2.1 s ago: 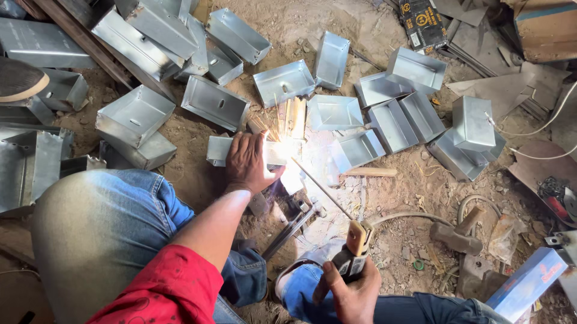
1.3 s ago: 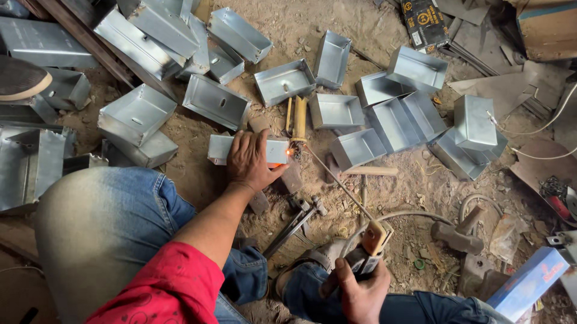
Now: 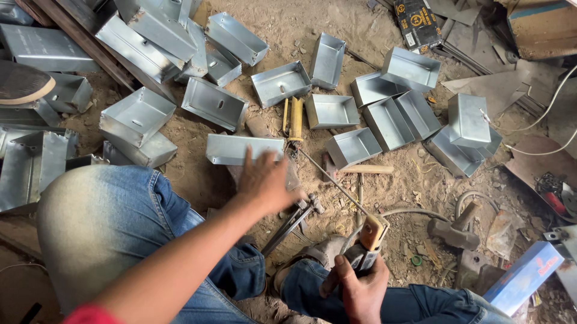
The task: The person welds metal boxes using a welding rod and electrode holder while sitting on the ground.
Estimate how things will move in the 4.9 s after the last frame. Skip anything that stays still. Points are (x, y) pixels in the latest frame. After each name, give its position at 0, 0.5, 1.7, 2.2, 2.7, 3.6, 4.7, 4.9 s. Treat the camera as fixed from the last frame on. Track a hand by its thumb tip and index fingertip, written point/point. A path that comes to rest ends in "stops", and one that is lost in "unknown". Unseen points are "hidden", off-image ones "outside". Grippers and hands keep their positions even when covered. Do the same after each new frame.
electrode holder with welding rod: (367, 248) (359, 248) (355, 251) (357, 251) (355, 254) (362, 251) stops
left hand: (304, 196)/(283, 157) (335, 295)/(332, 257) (333, 299)/(336, 262) (331, 295)/(340, 247) (330, 301)/(324, 284) (338, 298)/(332, 265) (338, 302)/(327, 270) (336, 302)/(325, 271)
right hand: (340, 256)/(344, 258) (334, 259)/(343, 258) (330, 264)/(340, 258) (331, 264)/(342, 259) (332, 263)/(339, 255) stops

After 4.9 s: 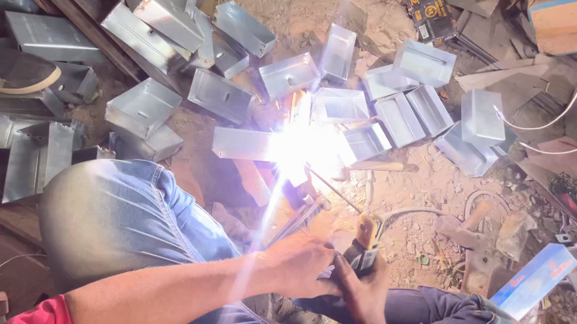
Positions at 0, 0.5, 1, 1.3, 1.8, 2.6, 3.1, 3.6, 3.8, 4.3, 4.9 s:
left hand: (338, 296)/(328, 265) (338, 295)/(334, 258) (340, 298)/(332, 260) (339, 296)/(340, 251) (340, 298)/(336, 262) (352, 296)/(353, 265) (338, 297)/(329, 260) (340, 298)/(334, 256) (339, 297)/(332, 256) (343, 298)/(332, 266) (339, 299)/(332, 255)

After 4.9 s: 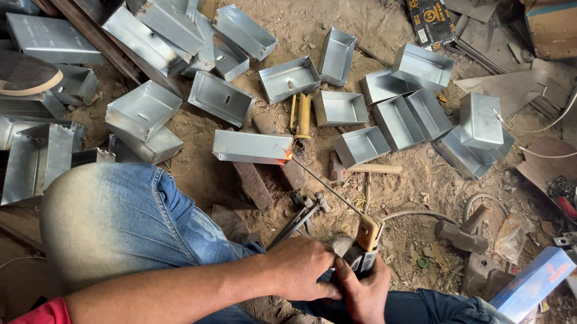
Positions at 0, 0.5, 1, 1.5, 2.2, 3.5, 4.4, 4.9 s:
electrode holder with welding rod: (364, 248) (372, 252) (365, 239) (361, 235) (362, 236) (361, 238) (357, 228) (359, 230)
left hand: (337, 300)/(330, 256) (343, 296)/(333, 267) (338, 288)/(326, 261) (331, 279)/(322, 257) (333, 281)/(323, 260) (337, 286)/(326, 264) (328, 271)/(319, 252) (330, 272)/(322, 255)
right hand: (340, 262)/(347, 257) (345, 259)/(353, 260) (341, 252)/(348, 248) (336, 245)/(345, 247) (337, 248)/(344, 247) (338, 250)/(344, 249) (333, 237)/(342, 240) (336, 239)/(341, 236)

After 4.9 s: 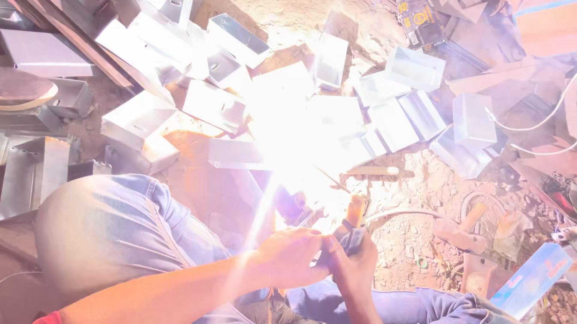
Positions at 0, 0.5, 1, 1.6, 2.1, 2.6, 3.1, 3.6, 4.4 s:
rectangular galvanized metal box: (247, 154) (247, 154) (247, 154) (247, 154) (242, 145) (245, 146) (248, 140) (242, 139) (252, 141)
electrode holder with welding rod: (352, 228) (357, 230) (354, 230) (353, 215) (364, 207) (357, 207) (356, 208) (352, 206) (348, 206)
left hand: (325, 271)/(317, 255) (324, 273)/(319, 251) (325, 275)/(318, 255) (305, 264)/(298, 238) (253, 163)/(253, 143) (245, 160)/(244, 137) (250, 150)/(239, 122) (261, 153)/(233, 140) (251, 141)/(260, 139)
right hand: (330, 238)/(336, 235) (331, 241)/(343, 243) (330, 241)/(340, 241) (327, 222)/(333, 227) (342, 207)/(347, 209) (333, 209)/(341, 213) (333, 209)/(339, 214) (328, 209)/(334, 213) (325, 207)/(333, 213)

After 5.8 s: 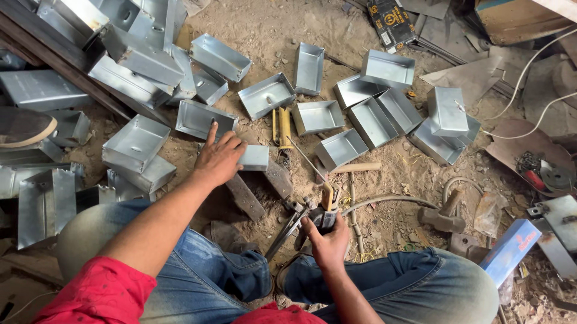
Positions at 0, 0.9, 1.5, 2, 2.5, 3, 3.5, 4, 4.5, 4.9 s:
electrode holder with welding rod: (325, 212) (327, 220) (329, 221) (327, 222) (328, 222) (328, 222) (328, 221) (326, 220) (335, 224) (332, 224)
right hand: (304, 219)/(314, 215) (305, 228)/(314, 226) (308, 231)/(316, 231) (306, 233)/(313, 233) (306, 230)/(315, 228) (309, 235)/(315, 235) (307, 232)/(316, 230) (306, 228)/(311, 225) (312, 234)/(324, 233) (311, 235)/(320, 233)

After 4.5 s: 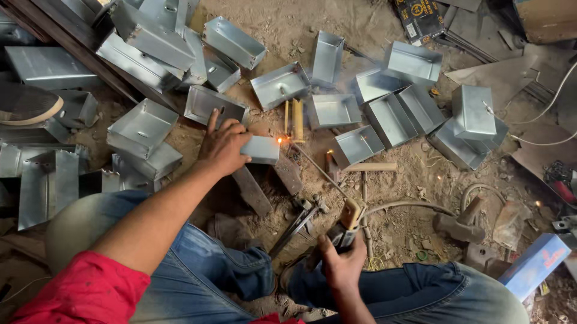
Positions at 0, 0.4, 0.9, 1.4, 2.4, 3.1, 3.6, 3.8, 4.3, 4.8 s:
right hand: (321, 238)/(333, 237) (320, 239)/(330, 238) (316, 234)/(323, 237) (317, 232)/(325, 233) (316, 235)/(323, 234) (329, 233)/(341, 233) (316, 234)/(327, 233) (314, 237)/(323, 236) (314, 235)/(322, 235) (323, 237)/(328, 232)

